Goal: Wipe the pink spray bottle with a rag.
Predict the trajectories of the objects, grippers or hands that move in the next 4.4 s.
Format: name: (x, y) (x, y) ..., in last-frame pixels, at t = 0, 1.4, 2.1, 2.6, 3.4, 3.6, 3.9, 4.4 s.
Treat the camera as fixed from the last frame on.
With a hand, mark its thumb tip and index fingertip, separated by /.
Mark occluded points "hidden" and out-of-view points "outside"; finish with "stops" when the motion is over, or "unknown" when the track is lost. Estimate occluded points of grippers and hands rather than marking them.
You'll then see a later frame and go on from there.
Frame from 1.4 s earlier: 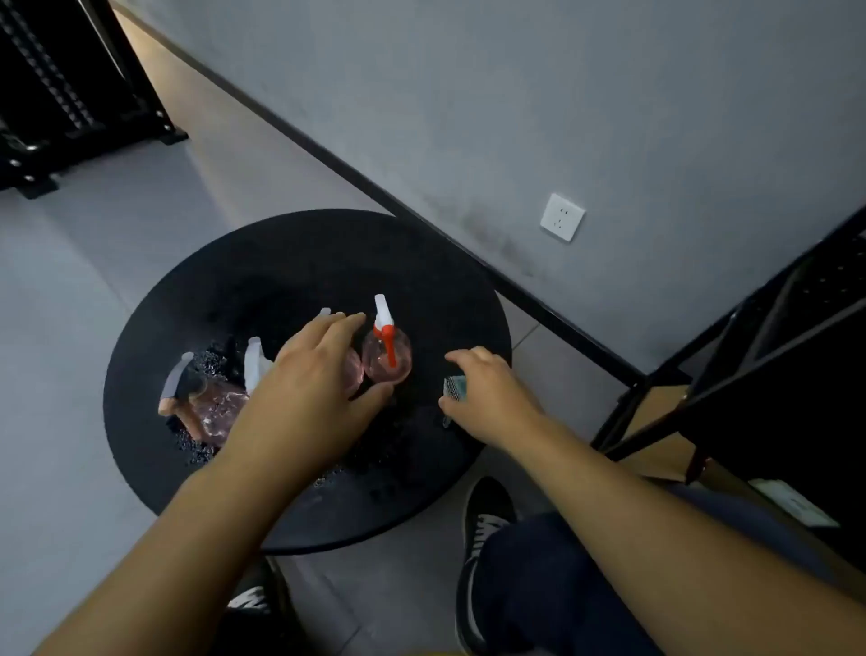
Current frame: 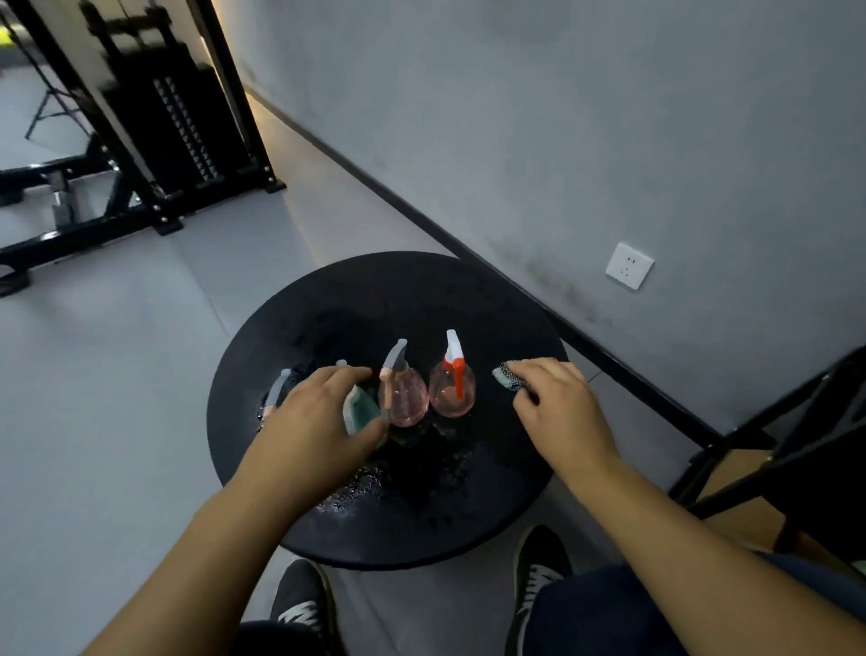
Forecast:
pink spray bottle with gray and peach trigger: (276, 398) (280, 420) (279, 421) (248, 398) (297, 320) (290, 319) (300, 318) (311, 300)
teal and black rag: (510, 379) (357, 342) (366, 340) (363, 328) (335, 299) (346, 307) (348, 306) (386, 297)
left hand: (388, 418)/(372, 367) (294, 418)/(295, 397) (297, 417)/(296, 402) (235, 372)/(235, 380) (274, 289)/(297, 294) (273, 291)/(296, 294) (291, 295)/(311, 291) (288, 289)/(309, 285)
right hand: (527, 390)/(514, 363) (373, 361)/(351, 334) (381, 355)/(359, 327) (381, 345)/(358, 315) (341, 314)/(335, 288) (351, 320)/(339, 299) (351, 322)/(337, 294) (384, 301)/(371, 276)

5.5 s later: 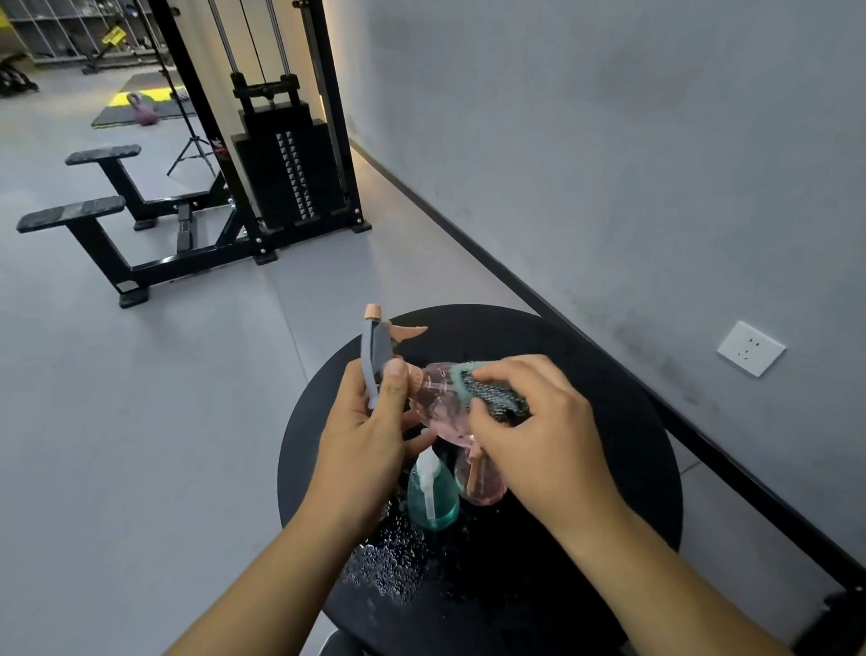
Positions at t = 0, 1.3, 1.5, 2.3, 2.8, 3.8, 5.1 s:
pink spray bottle with gray and peach trigger: (437, 395) (436, 392) (434, 401) (444, 398) (441, 392) (425, 389) (424, 415)
teal and black rag: (487, 391) (507, 384) (466, 388) (486, 387) (498, 379) (474, 383) (459, 401)
left hand: (400, 359)/(414, 370) (389, 357)/(407, 365) (404, 367)/(418, 369) (403, 367)/(418, 369) (392, 363)/(408, 360) (389, 351)/(384, 361) (398, 382)/(411, 387)
right hand: (483, 404)/(475, 377) (497, 391)/(494, 369) (469, 405)/(458, 381) (486, 393)/(473, 368) (496, 384)/(485, 358) (469, 403)/(461, 375) (458, 419)/(442, 387)

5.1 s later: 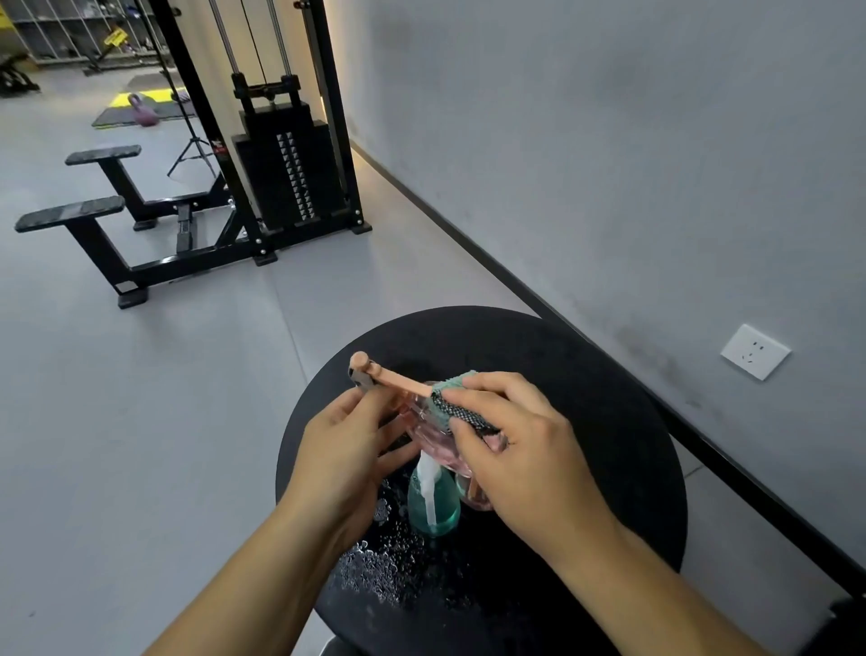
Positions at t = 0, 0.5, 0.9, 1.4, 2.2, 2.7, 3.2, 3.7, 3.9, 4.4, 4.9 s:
pink spray bottle with gray and peach trigger: (425, 419) (437, 415) (444, 418) (429, 413) (426, 403) (433, 399) (435, 402) (438, 405) (439, 402) (422, 400) (424, 391)
teal and black rag: (461, 406) (485, 403) (492, 398) (466, 393) (471, 398) (496, 395) (475, 391) (470, 387) (474, 388) (455, 388) (484, 395)
left hand: (399, 385)/(412, 390) (404, 376)/(414, 384) (408, 385)/(416, 379) (395, 366)/(406, 370) (384, 363)/(393, 373) (382, 362)/(392, 367) (402, 369)/(400, 365) (400, 379)/(404, 365) (397, 373)/(399, 363) (390, 362)/(394, 364) (373, 352)/(379, 363)
right hand: (459, 424)/(444, 391) (486, 409)/(471, 387) (492, 399)/(477, 377) (464, 412)/(453, 387) (468, 418)/(463, 404) (492, 402)/(486, 386) (477, 405)/(464, 383) (477, 396)/(460, 367) (479, 400)/(465, 371) (456, 421)/(445, 401) (482, 413)/(472, 390)

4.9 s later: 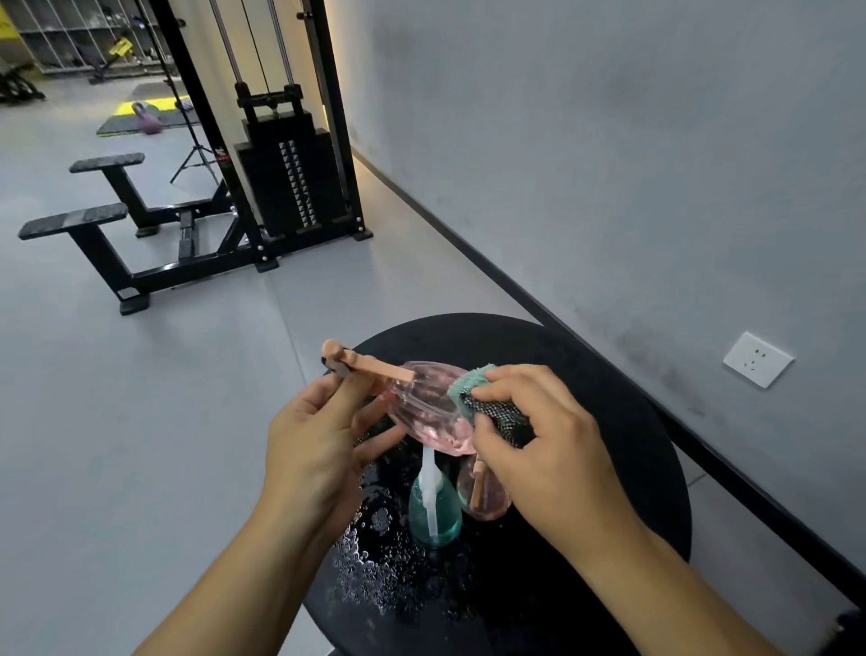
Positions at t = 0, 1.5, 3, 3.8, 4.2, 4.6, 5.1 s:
pink spray bottle with gray and peach trigger: (426, 400) (427, 411) (430, 398) (452, 405) (433, 409) (425, 394) (427, 389)
teal and black rag: (487, 404) (496, 403) (476, 398) (493, 393) (460, 395) (467, 396) (498, 406)
left hand: (375, 361)/(382, 372) (372, 370)/(379, 376) (367, 361)/(395, 369) (403, 375)/(434, 387) (390, 365)/(406, 374) (366, 357)/(391, 363) (358, 353)/(385, 358)
right hand: (485, 423)/(475, 400) (482, 416)/(478, 395) (474, 419)/(467, 383) (492, 403)/(484, 375) (465, 422)/(457, 398) (475, 423)/(467, 399) (491, 421)/(487, 402)

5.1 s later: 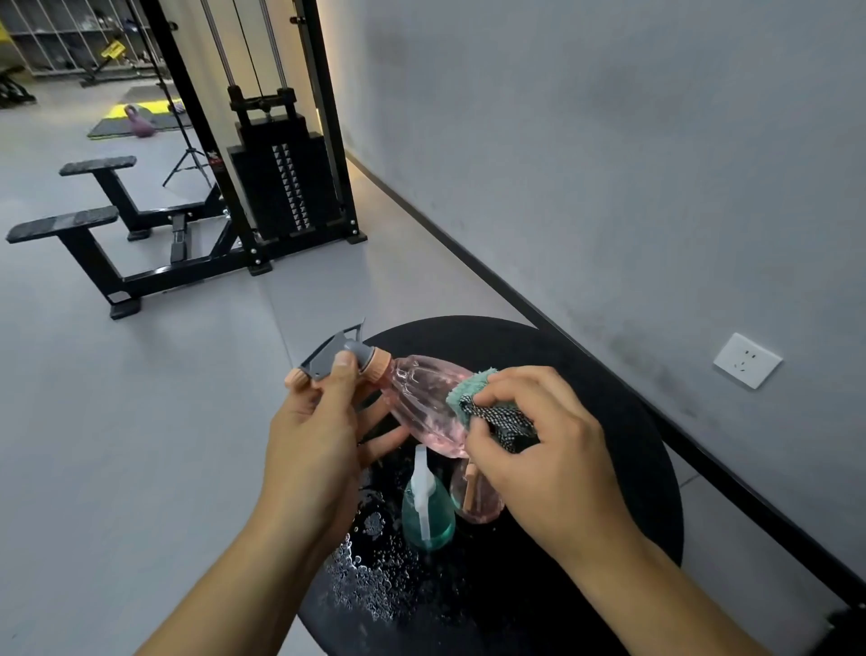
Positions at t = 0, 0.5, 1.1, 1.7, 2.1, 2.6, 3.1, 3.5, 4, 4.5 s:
pink spray bottle with gray and peach trigger: (418, 392) (432, 404) (419, 396) (414, 395) (410, 396) (392, 416) (404, 407) (411, 406) (416, 407) (422, 406)
teal and black rag: (489, 408) (476, 404) (457, 391) (458, 398) (460, 403) (443, 420) (454, 417) (461, 415) (446, 406) (452, 408)
left hand: (348, 357)/(376, 361) (377, 364)/(396, 373) (359, 357)/(385, 363) (351, 357)/(379, 365) (339, 352)/(369, 360) (371, 372)/(358, 376) (374, 364)/(368, 369) (371, 355)/(368, 366) (391, 366)/(392, 370) (402, 364)/(405, 367)
right hand: (482, 424)/(477, 405) (478, 422)/(468, 398) (468, 424)/(460, 387) (469, 433)/(457, 398) (470, 431)/(458, 400) (454, 451)/(442, 420) (463, 448)/(452, 422) (467, 437)/(457, 407) (462, 435)/(444, 401) (467, 430)/(452, 395)

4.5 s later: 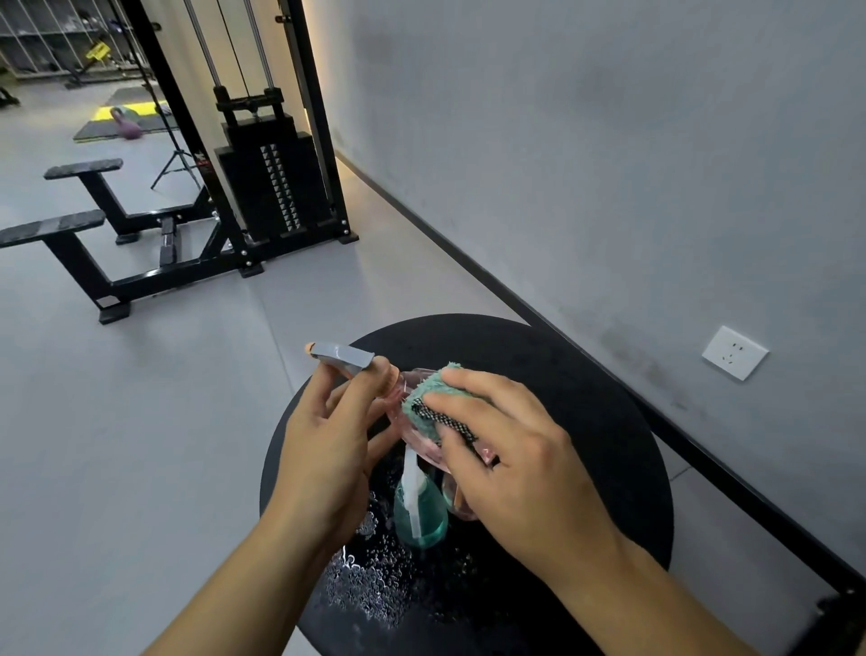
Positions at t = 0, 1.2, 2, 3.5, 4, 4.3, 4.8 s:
pink spray bottle with gray and peach trigger: (406, 404) (409, 406) (399, 390) (395, 387) (397, 391) (391, 395) (403, 417)
teal and black rag: (436, 406) (443, 405) (454, 398) (451, 399) (454, 403) (444, 410) (460, 423)
left hand: (386, 363)/(388, 366) (375, 361)/(363, 352) (349, 348)/(333, 340) (358, 345)/(362, 343) (353, 351)/(363, 347) (334, 341)/(356, 351) (357, 350)/(377, 360)
right hand: (451, 428)/(436, 393) (461, 425)/(443, 392) (469, 423)/(457, 388) (462, 423)/(449, 386) (465, 426)/(453, 389) (454, 433)/(441, 394) (460, 432)/(446, 404)

